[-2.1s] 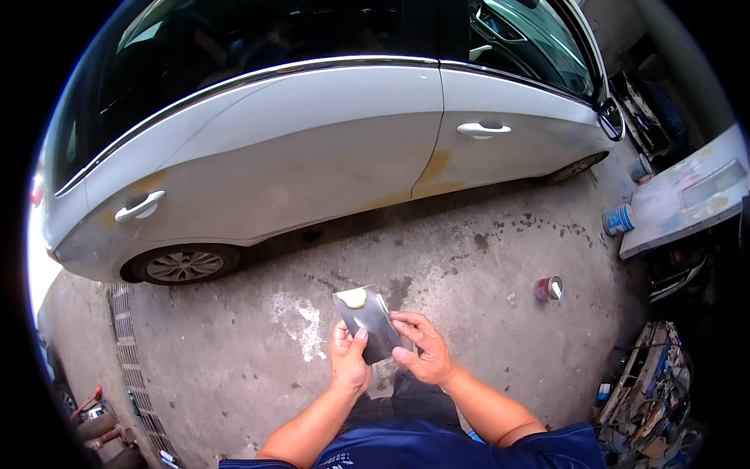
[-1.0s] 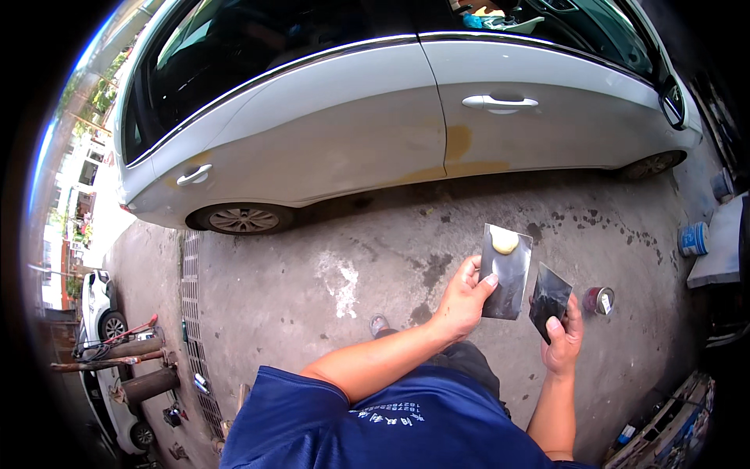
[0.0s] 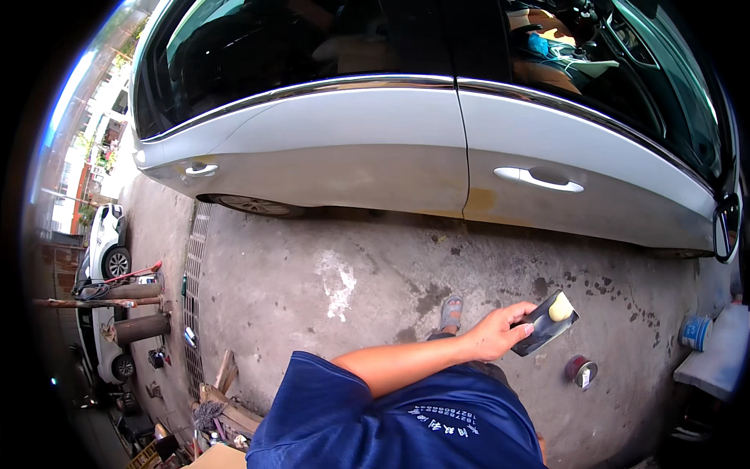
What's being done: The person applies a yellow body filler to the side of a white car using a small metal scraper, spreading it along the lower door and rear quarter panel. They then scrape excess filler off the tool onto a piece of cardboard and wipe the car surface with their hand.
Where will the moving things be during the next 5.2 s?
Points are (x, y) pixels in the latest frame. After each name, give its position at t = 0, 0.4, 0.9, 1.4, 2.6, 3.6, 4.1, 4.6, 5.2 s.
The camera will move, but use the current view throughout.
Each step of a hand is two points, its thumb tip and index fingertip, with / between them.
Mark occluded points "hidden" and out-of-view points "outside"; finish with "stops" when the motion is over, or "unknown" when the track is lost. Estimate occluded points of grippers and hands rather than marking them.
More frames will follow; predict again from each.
metal plate with yellow filler: (544, 324) (571, 307) (604, 328) (601, 329) (595, 409) outside outside outside outside
bare dark metal scraper: (558, 401) (579, 395) (596, 390) (602, 387) (615, 396) (596, 434) (580, 458) stops
left hand: (531, 328)/(542, 315) (561, 314)/(568, 299) (595, 337)/(597, 320) (592, 338)/(594, 321) (588, 419)/(589, 405) outside/(492, 468) outside outside outside/(567, 468)
right hand: (526, 436)/(529, 431) (565, 400)/(568, 393) (595, 383)/(594, 379) (599, 386)/(599, 379) (616, 395)/(614, 390) (592, 439)/(595, 431) (577, 462)/(579, 456) stops

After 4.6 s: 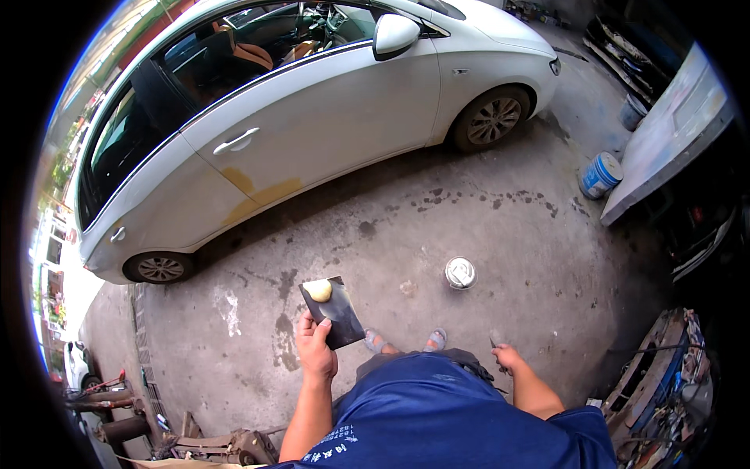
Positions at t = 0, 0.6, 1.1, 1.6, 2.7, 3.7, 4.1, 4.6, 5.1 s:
metal plate with yellow filler: (333, 312) (319, 297) (318, 232) (335, 208) (436, 116) (481, 84) (513, 115) (555, 128) (570, 116)
bare dark metal scraper: (493, 347) (496, 349) (494, 321) (479, 339) (523, 223) (537, 124) (526, 114) hidden hidden
left hand: (327, 321)/(322, 306) (314, 305)/(310, 289) (311, 236)/(311, 223) (328, 213)/(328, 202) (430, 117)/(429, 113) (483, 86)/(475, 85) (518, 118)/(509, 117) (561, 131)/(555, 131) (576, 118)/(571, 118)
right hand: (492, 351)/(492, 349) (491, 352)/(494, 350) (489, 325)/(493, 324) (476, 341)/(476, 345) (520, 225)/(525, 225) (540, 125)/(538, 128) (533, 116)/(529, 116) (527, 107)/(520, 108) (539, 112)/(533, 114)

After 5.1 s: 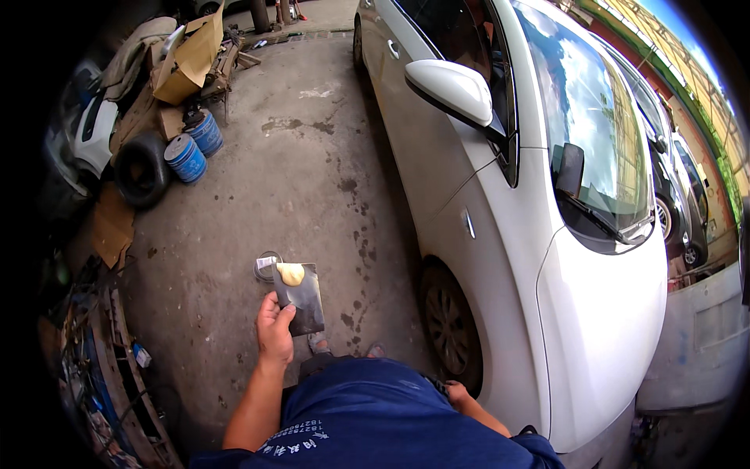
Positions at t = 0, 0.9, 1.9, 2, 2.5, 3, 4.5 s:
metal plate with yellow filler: (299, 298) (277, 281) (301, 289) (306, 291) (293, 291) (272, 276) (317, 227)
bare dark metal scraper: hidden hidden hidden hidden hidden (415, 296) (367, 212)
left hand: (291, 306)/(291, 292) (270, 289)/(270, 273) (294, 297)/(295, 278) (297, 299)/(298, 278) (286, 300)/(285, 284) (265, 285)/(265, 268) (307, 234)/(310, 222)
right hand: (439, 387)/(441, 382) (434, 368)/(440, 362) (423, 371)/(429, 365) (425, 367)/(430, 362) (434, 346)/(438, 341) (406, 309)/(413, 294) (370, 216)/(369, 208)

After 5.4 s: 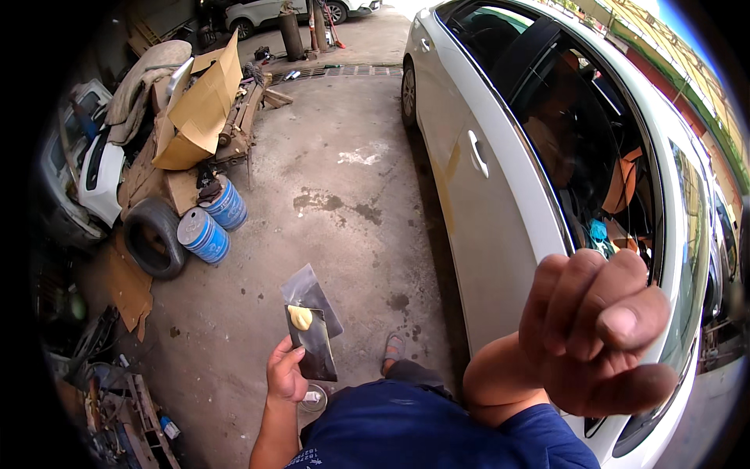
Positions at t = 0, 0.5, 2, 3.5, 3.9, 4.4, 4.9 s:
metal plate with yellow filler: (311, 342) hidden (319, 125) (324, 109) (324, 111) (317, 111) (309, 110)
bare dark metal scraper: (312, 298) hidden (331, 110) (341, 99) (341, 100) (332, 100) (324, 101)
right hand: (626, 375)/(593, 298) (485, 63)/(451, 25) (451, 13)/(452, 12) (426, 88)/(426, 97) (418, 94)/(420, 98) (392, 175)/(399, 182) (404, 190)/(404, 201)

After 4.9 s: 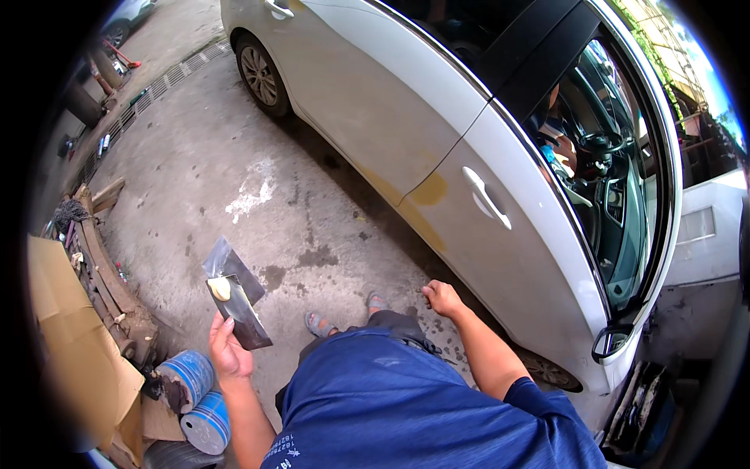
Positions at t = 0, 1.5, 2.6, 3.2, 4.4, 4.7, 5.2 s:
metal plate with yellow filler: (238, 312) (213, 183) (177, 160) (192, 201) (234, 264) (227, 250) (222, 250)
bare dark metal scraper: (233, 269) (210, 152) (177, 141) (190, 188) (232, 254) (226, 239) (219, 239)
left hand: (230, 321)/(231, 299) (204, 188)/(207, 177) (169, 165)/(174, 160) (184, 205)/(189, 202) (226, 268)/(232, 266) (219, 254)/(226, 252) (214, 254)/(219, 252)
right hand: (424, 287)/(427, 295) (363, 65)/(366, 41) (324, 47)/(319, 32) (307, 58)/(299, 45) (307, 101)/(298, 92) (277, 61)/(268, 47) (308, 89)/(302, 75)

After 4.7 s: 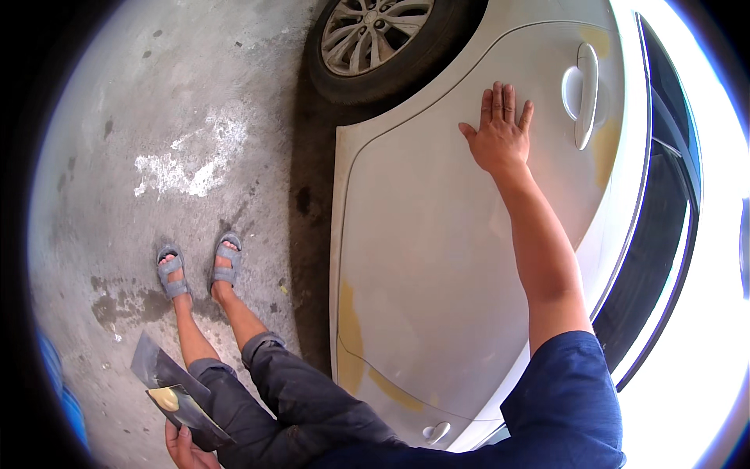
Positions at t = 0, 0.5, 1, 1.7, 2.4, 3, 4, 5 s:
metal plate with yellow filler: (189, 416) (185, 423) (185, 418) (180, 413) (184, 409) (182, 411) (185, 419) outside
bare dark metal scraper: (166, 369) (158, 375) (158, 367) (158, 358) (166, 362) (162, 363) (151, 358) (405, 449)
left hand: (182, 429)/(175, 403) (181, 438)/(169, 410) (180, 433)/(168, 403) (173, 425)/(166, 397) (171, 421)/(169, 399) (172, 424)/(167, 401) (179, 435)/(165, 403) outside
right hand: (465, 129)/(488, 95) (430, 212)/(445, 177) unknown

